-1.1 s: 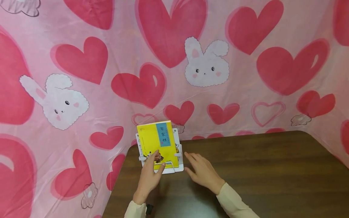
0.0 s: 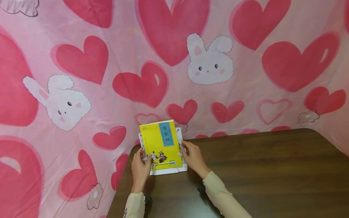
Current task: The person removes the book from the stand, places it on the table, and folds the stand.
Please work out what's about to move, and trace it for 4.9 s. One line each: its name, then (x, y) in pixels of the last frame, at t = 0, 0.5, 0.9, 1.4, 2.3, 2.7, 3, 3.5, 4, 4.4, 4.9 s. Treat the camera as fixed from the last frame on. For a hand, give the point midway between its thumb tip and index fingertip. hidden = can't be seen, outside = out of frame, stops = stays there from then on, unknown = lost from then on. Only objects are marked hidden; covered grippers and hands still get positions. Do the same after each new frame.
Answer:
yellow book: (161, 145) (161, 145) (161, 145) (161, 145) (157, 137) (157, 137) (160, 136) (172, 138) (181, 142) (191, 148) (197, 153)
left hand: (144, 153) (145, 153) (145, 153) (145, 152) (139, 144) (138, 144) (142, 145) (154, 147) (163, 150) (172, 154) (178, 159)
right hand: (180, 147) (179, 146) (178, 147) (178, 147) (176, 140) (177, 140) (181, 140) (192, 142) (202, 146) (210, 152) (217, 157)

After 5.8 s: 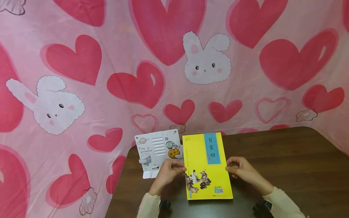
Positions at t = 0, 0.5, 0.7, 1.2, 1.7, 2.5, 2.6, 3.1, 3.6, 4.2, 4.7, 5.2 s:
yellow book: (207, 165) (210, 171) (210, 173) (211, 179) (211, 181) stops
left hand: (186, 170) (189, 175) (190, 178) (190, 184) (190, 187) (190, 187) (189, 186) (180, 175) (162, 166) (150, 164) (143, 164) (142, 165)
right hand: (226, 169) (229, 175) (229, 177) (229, 182) (229, 184) (230, 185) (230, 185) (227, 180) (209, 167) (194, 162) (187, 156) (182, 153)

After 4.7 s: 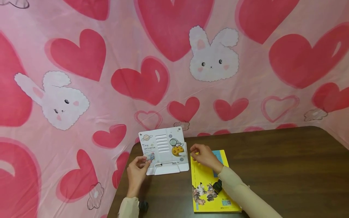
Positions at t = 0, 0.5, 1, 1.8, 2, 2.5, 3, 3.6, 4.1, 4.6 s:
white folding book stand: (164, 151) (164, 151) (164, 150) (164, 150) (164, 151) (162, 153) (160, 155) (159, 158) (155, 161) (154, 162)
left hand: (147, 161) (146, 162) (146, 162) (144, 159) (144, 160) (142, 163) (141, 165) (142, 173) (145, 182) (149, 186)
right hand: (191, 154) (186, 151) (183, 150) (183, 149) (183, 149) (182, 150) (182, 153) (180, 152) (174, 154) (165, 161)

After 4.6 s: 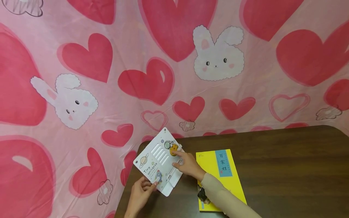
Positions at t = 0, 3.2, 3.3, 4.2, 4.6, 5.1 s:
white folding book stand: (160, 160) (159, 172) (159, 172) (165, 173) (163, 171) (163, 168)
right hand: (171, 160) (167, 182) (169, 181) (176, 176) (176, 171) (176, 166)

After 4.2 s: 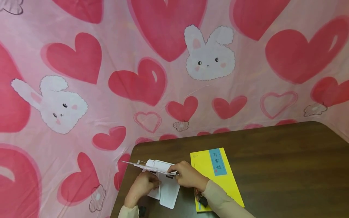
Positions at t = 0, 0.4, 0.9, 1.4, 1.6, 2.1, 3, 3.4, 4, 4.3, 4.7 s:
white folding book stand: (160, 175) (158, 173) (157, 170) (157, 170) (157, 170) (158, 173) (151, 182) (151, 186) (154, 190) stops
left hand: (159, 187) (159, 188) (160, 187) (162, 187) (162, 189) (153, 182) (127, 175) (129, 186) (132, 198) stops
right hand: (171, 177) (171, 173) (171, 168) (171, 168) (171, 169) (171, 173) (171, 186) (170, 191) (171, 190) (172, 189) (176, 191)

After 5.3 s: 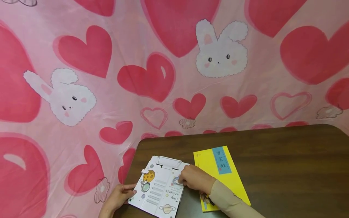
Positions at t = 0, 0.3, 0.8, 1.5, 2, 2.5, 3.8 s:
right hand: (179, 187) (179, 187) (156, 178) (140, 173) (142, 173) (160, 164) (176, 170)

